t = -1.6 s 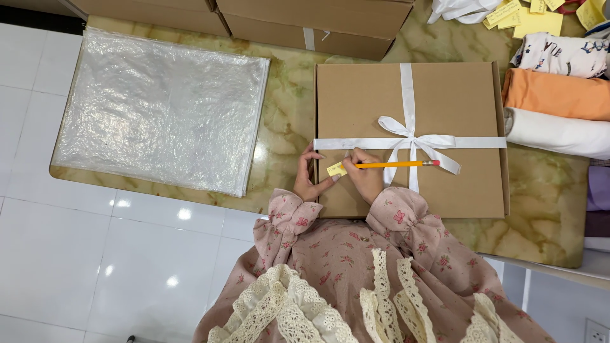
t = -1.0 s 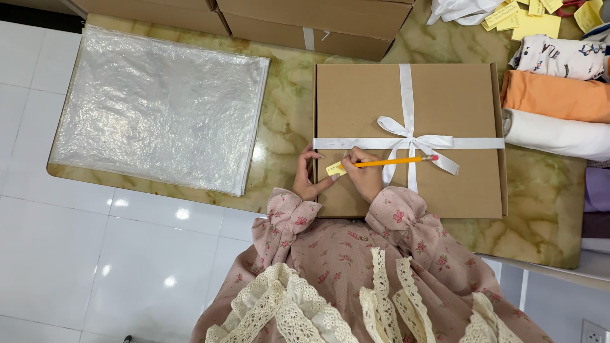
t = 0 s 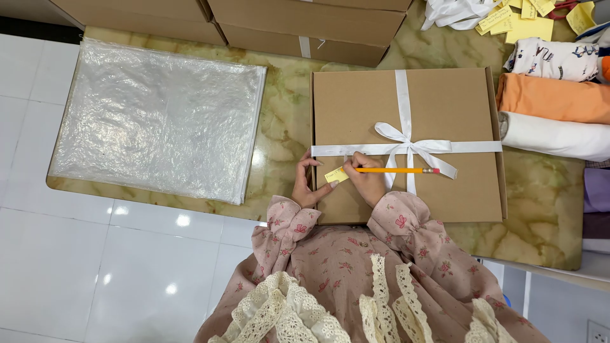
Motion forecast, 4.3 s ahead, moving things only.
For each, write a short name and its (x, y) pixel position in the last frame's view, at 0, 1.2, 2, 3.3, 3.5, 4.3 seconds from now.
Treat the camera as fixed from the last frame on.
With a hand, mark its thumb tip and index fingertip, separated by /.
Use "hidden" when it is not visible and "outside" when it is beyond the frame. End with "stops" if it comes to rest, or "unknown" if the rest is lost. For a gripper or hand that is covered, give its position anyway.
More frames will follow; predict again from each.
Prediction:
yellow pencil with pink eraser: (396, 171) (399, 170) (403, 168) (411, 163) stops
right hand: (348, 162)/(357, 173) (352, 161)/(361, 173) (354, 160)/(364, 171) (362, 156)/(369, 167) stops

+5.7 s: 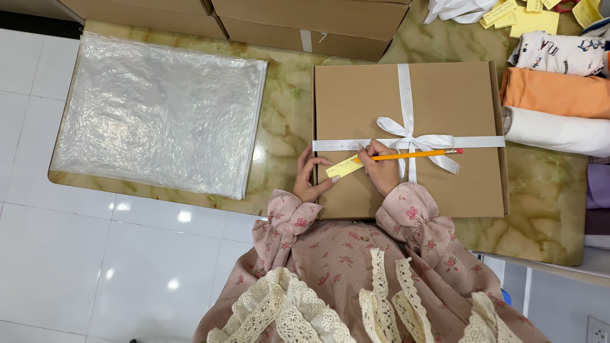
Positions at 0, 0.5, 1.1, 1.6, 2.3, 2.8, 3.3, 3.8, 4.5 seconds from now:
yellow pencil with pink eraser: (414, 154) (412, 154) (413, 154) (411, 156) (413, 158) (414, 157) (414, 158) (416, 159) (389, 165)
right hand: (361, 150)/(370, 161) (360, 150)/(368, 162) (360, 150)/(369, 162) (360, 152)/(369, 162) (363, 150)/(372, 162) (367, 150)/(375, 161) (366, 150)/(375, 161) (368, 150)/(377, 161) (343, 166)/(350, 175)

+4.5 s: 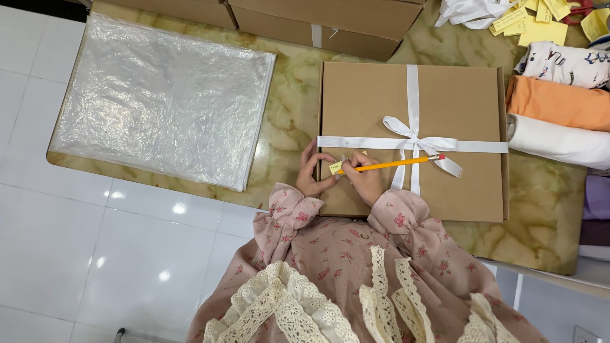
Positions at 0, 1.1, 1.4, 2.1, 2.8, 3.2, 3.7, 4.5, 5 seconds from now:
yellow pencil with pink eraser: (393, 164) (390, 172) (390, 170) (392, 170) (392, 168) (416, 158) (407, 155) (397, 165) (397, 166)
right hand: (346, 162)/(353, 172) (343, 164)/(353, 176) (344, 164)/(355, 176) (346, 162)/(356, 175) (346, 164)/(355, 174) (367, 149)/(381, 158) (357, 152)/(369, 164) (346, 160)/(356, 172) (349, 161)/(358, 172)

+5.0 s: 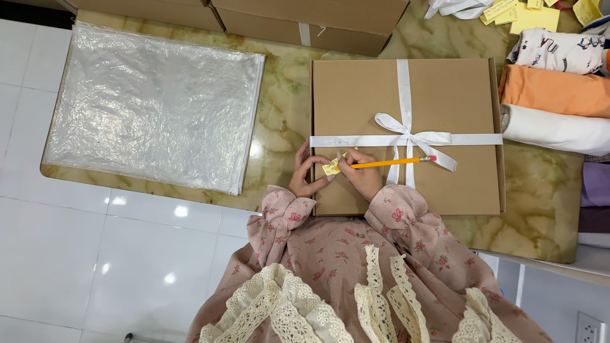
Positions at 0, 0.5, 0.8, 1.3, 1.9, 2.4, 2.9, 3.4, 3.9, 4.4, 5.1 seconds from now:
yellow pencil with pink eraser: (391, 162) (393, 162) (392, 166) (394, 162) (397, 159) (398, 159) (400, 160) (402, 161) (407, 156) (407, 161) (409, 160)
right hand: (342, 159)/(352, 170) (344, 160)/(355, 170) (344, 161)/(354, 171) (348, 160)/(358, 169) (349, 156)/(359, 167) (351, 156)/(361, 166) (353, 156)/(363, 168) (354, 155)/(363, 167) (358, 151)/(368, 162) stops

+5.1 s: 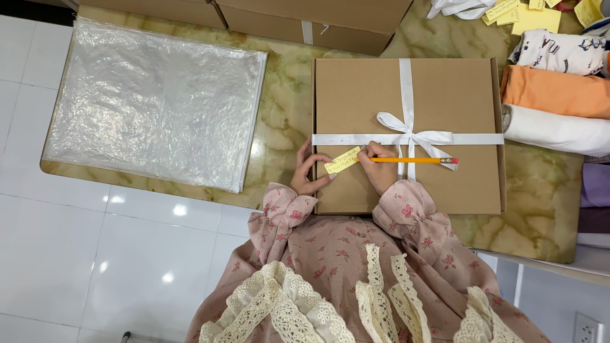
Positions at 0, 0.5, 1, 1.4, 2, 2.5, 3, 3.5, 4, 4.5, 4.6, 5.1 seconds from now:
yellow pencil with pink eraser: (411, 160) (415, 159) (416, 159) (416, 157) (418, 161) (427, 157) (430, 127) (455, 79) (463, 51) (454, 24) stops
yellow paper note: (343, 161) (344, 160) (345, 159) (345, 160) (344, 161) (342, 158) (342, 146) (362, 84) (369, 74) (368, 78) (372, 76) (405, 121)
left hand: (336, 177)/(329, 161) (336, 176)/(330, 160) (336, 175)/(330, 159) (336, 176)/(330, 160) (334, 176)/(329, 160) (341, 175)/(326, 150) (330, 146)/(321, 143) (346, 81)/(337, 83) (355, 72)/(349, 70) (351, 75)/(351, 68) (355, 74)/(355, 67) (386, 118)/(387, 108)
right hand: (362, 151)/(371, 164) (365, 148)/(374, 162) (368, 147)/(377, 160) (372, 146)/(379, 159) (375, 145)/(381, 158) (379, 127)/(386, 139) (390, 131)/(395, 132) (434, 102)/(439, 114) (433, 43)/(430, 50) (434, 41)/(434, 47) (438, 39)/(437, 44) (431, 119)/(437, 99)

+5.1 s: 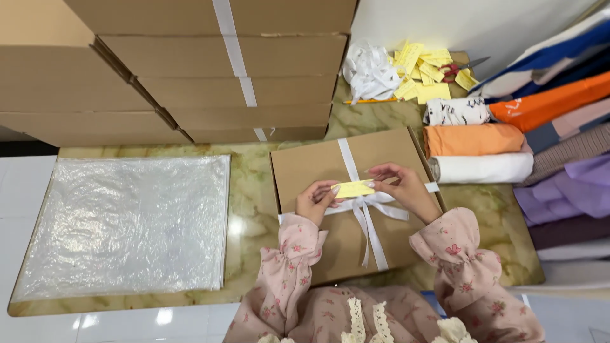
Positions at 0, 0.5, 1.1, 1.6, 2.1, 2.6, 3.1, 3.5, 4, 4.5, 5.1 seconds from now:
yellow paper note: (354, 189) (400, 177) (395, 189) (396, 192) (397, 192) (399, 197) (410, 198) (415, 203) stops
white ribbon tied in a bow: (360, 201) (360, 201) (360, 201) (375, 209) (376, 207) (386, 203) (393, 201) (395, 200) (396, 204) stops
left hand: (337, 190)/(336, 182) (362, 185)/(361, 177) (380, 208)/(377, 200) (378, 209)/(376, 202) (378, 207)/(376, 201) (389, 206)/(381, 189) (391, 202)/(392, 187) (399, 204)/(398, 190) (394, 208)/(395, 194) (394, 206)/(394, 192) (399, 213)/(393, 198)
right hand: (370, 186)/(370, 169) (418, 179)/(420, 171) (411, 189)/(409, 184) (411, 187)/(408, 182) (415, 192)/(412, 186) (417, 198)/(413, 193) (429, 203)/(422, 190) (441, 201)/(440, 193) (440, 202)/(439, 196) (429, 205)/(436, 197) (422, 215)/(437, 200)

